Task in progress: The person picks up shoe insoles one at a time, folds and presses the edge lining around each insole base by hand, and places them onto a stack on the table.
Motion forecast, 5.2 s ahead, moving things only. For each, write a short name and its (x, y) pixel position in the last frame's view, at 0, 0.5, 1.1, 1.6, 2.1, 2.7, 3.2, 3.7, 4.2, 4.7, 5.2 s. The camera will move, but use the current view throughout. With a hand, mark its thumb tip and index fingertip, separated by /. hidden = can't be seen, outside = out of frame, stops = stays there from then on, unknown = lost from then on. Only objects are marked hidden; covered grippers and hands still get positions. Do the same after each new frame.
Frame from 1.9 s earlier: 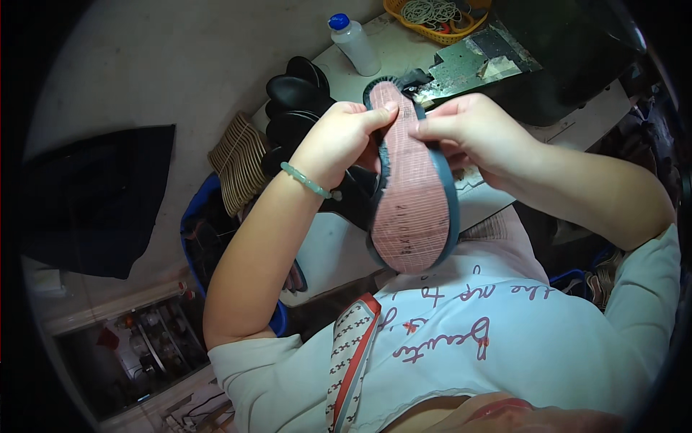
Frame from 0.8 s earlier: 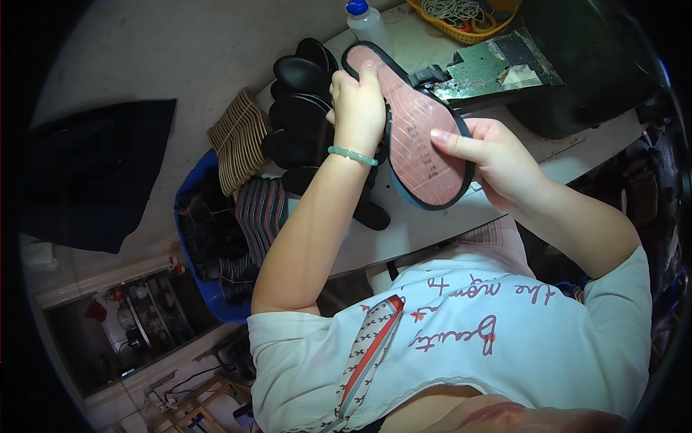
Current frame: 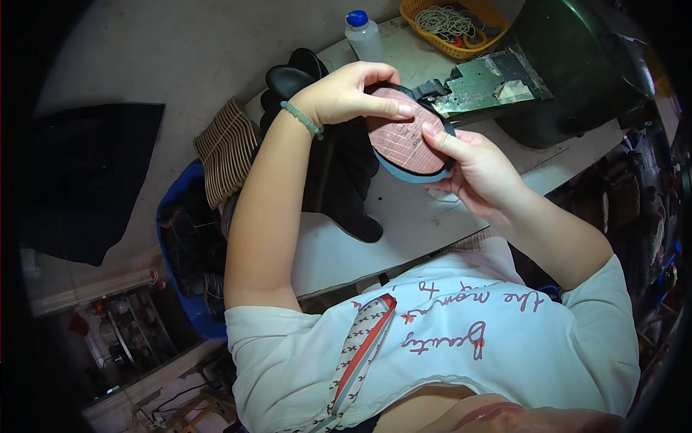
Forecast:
black insole with pink underside: (395, 128) (379, 115) (364, 146) (414, 166) (416, 151) (361, 166) (316, 157) (303, 237) (309, 237) (321, 160) (321, 160)
left hand: (406, 115)/(395, 100) (394, 99)/(385, 101) (375, 118)/(362, 136) (402, 123)/(411, 147) (391, 102)/(370, 151) (314, 104)/(345, 98) (293, 240)/(267, 245) (273, 288)/(228, 248) (255, 295)/(242, 250) (290, 255)/(277, 262) (275, 263)/(275, 274)
right hand: (430, 129)/(411, 140) (423, 129)/(404, 139) (419, 125)/(411, 139) (433, 171)/(418, 168) (465, 157)/(454, 183) (398, 215)/(411, 235) (331, 169)/(327, 163) (339, 248)/(320, 249) (336, 247)/(325, 249) (357, 236)/(343, 204) (347, 283)/(333, 255)

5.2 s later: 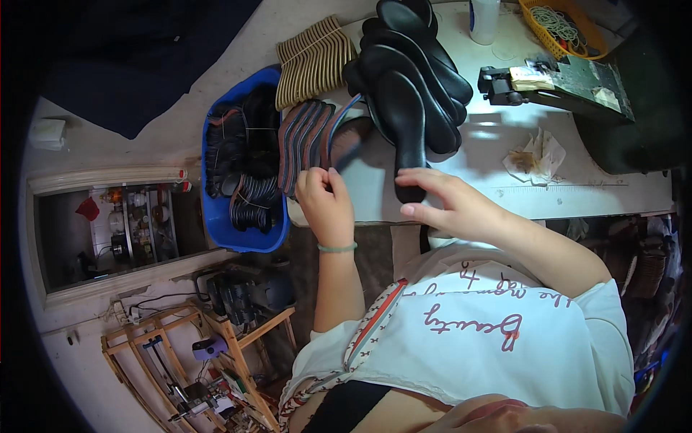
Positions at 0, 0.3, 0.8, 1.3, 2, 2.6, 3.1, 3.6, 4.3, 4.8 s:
black insole with pink underside: (335, 132) (266, 140) (496, 161) (532, 207) (533, 167) (529, 164) (529, 202) (533, 200) (499, 174) (496, 175)
black insole with pink underside: (351, 143) (347, 171) stops
left hand: (333, 173)/(330, 183) (285, 189)/(286, 202) (501, 239)/(480, 203) (517, 208)/(526, 184) (538, 194)/(523, 143) (535, 189)/(524, 144) (541, 210)/(544, 162) (543, 208)/(546, 159) (515, 170)/(509, 157) (507, 177)/(504, 177)
right hand: (410, 212)/(402, 181) (415, 214)/(410, 175) (512, 200)/(504, 170) (531, 200)/(525, 165) (545, 176)/(542, 163) (538, 185)/(534, 166) (552, 202)/(552, 180) (554, 199)/(550, 186) (536, 183)/(534, 171) (515, 189)/(532, 180)

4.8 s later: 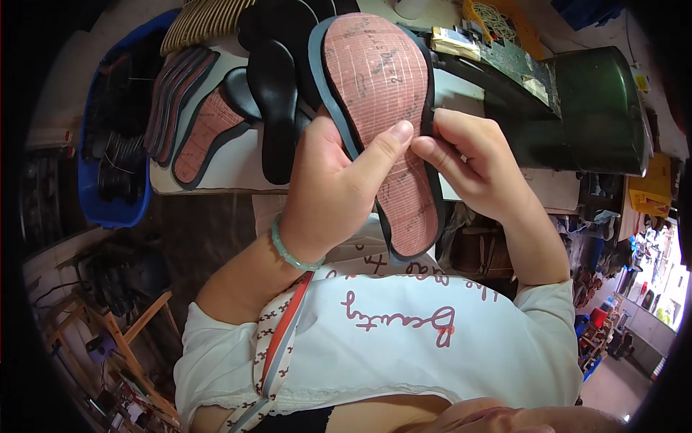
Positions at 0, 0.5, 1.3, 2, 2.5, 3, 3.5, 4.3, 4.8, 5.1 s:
black insole with pink underside: (389, 130) (379, 124) (375, 164) (356, 159) (330, 137) (330, 77) (418, 54) (449, 46) (441, 21) (433, 25)
left hand: (405, 131)/(401, 133) (396, 119)/(387, 104) (392, 136)/(401, 133) (380, 163)/(392, 129) (346, 141)/(358, 132) (349, 81)/(345, 58) (409, 16)/(401, 17) (437, 8)/(435, 10) (447, 7)/outside (426, 35)/(436, 15)
right hand: (413, 150)/(435, 143) (403, 155)/(432, 153) (401, 167)/(394, 146) (403, 123)/(399, 134) (370, 184)/(373, 186) (371, 161)/(368, 151) (456, 99)/(427, 93) (478, 90)/(447, 93) (463, 58)/(435, 55) (465, 47)/(435, 48)

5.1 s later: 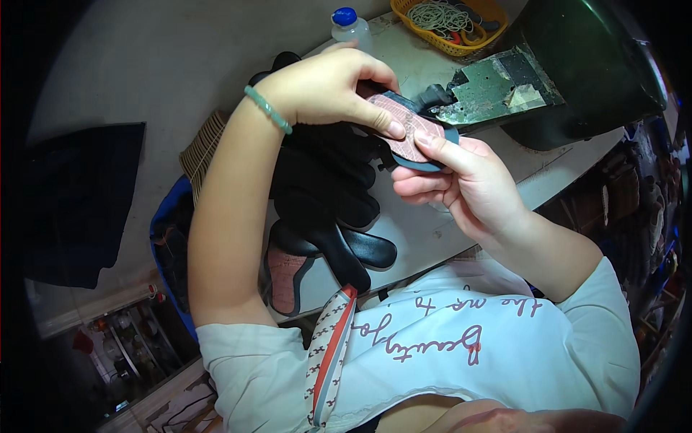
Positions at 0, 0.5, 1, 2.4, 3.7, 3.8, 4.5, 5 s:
black insole with pink underside: (389, 119) (372, 118) (349, 167) (409, 155) (386, 131) (385, 132) (350, 140) (387, 183)
left hand: (392, 131)/(386, 90) (387, 128)/(375, 118) (392, 139)/(381, 140) (373, 83)/(350, 106) (400, 126)/(396, 98) (399, 126)/(395, 99) (389, 124)/(372, 119) (400, 129)/(389, 145)
right hand: (429, 134)/(406, 150) (415, 130)/(397, 156) (411, 125)/(401, 163) (450, 143)/(432, 159) (435, 136)/(407, 149) (435, 137)/(408, 150) (417, 144)/(401, 159) (436, 143)/(426, 162)

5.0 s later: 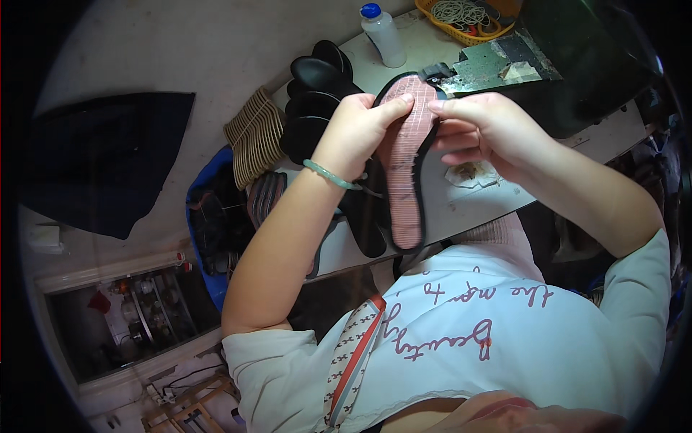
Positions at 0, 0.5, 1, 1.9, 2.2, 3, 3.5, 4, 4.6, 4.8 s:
black insole with pink underside: (405, 152) (433, 148) (434, 127) (368, 176) (357, 195) (336, 219) (312, 161) stops
black insole with pink underside: (312, 231) (312, 231) (312, 231) (312, 231) (312, 231) (312, 231) (312, 231) (265, 255) (347, 184) (374, 180)
left hand: (411, 98)/(404, 114) (411, 102)/(410, 128) (401, 83)/(387, 120) (298, 165)/(378, 126) (298, 185)/(354, 164) (294, 187)/(326, 165) (290, 189)/(267, 188) (277, 254)/(269, 251) (375, 224)/(369, 200) (391, 222)/(390, 200)
right hand: (435, 105)/(431, 124) (465, 164)/(463, 183) (487, 154)/(480, 177) (426, 179)/(428, 219) (405, 211)/(419, 246) (373, 246)/(364, 278) (391, 233)/(393, 207) (357, 242)/(335, 213) (364, 199)/(388, 200) (379, 233)/(398, 228)

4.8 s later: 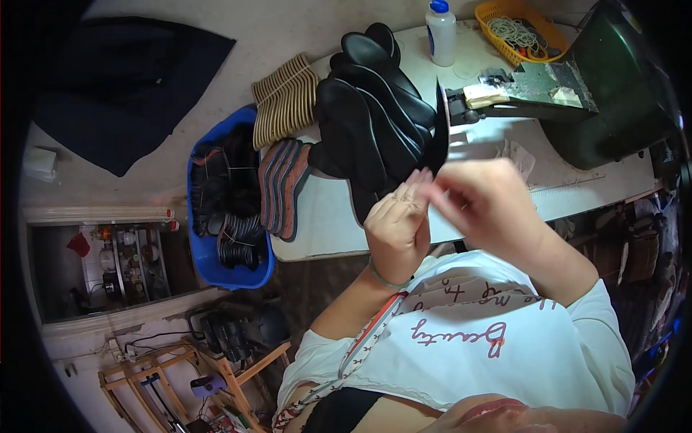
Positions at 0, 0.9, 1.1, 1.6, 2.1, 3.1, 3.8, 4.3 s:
black insole with pink underside: (435, 146) (439, 149) (468, 178) (460, 164) (454, 161) (440, 155) (427, 135) (450, 120)
left hand: (423, 203)/(430, 179) (406, 179)/(410, 150) (442, 157)/(459, 153) (456, 161)/(459, 146) (460, 164)/(445, 131) (450, 158)/(433, 131) (434, 135)/(415, 132) (433, 84)/(421, 68)
right hand: (424, 204)/(442, 204) (532, 163)/(512, 168) (497, 170)/(475, 159) (483, 180)/(473, 160) (475, 159)/(472, 155) (448, 182)/(445, 153) (459, 186)/(447, 173) (485, 165)/(471, 162)

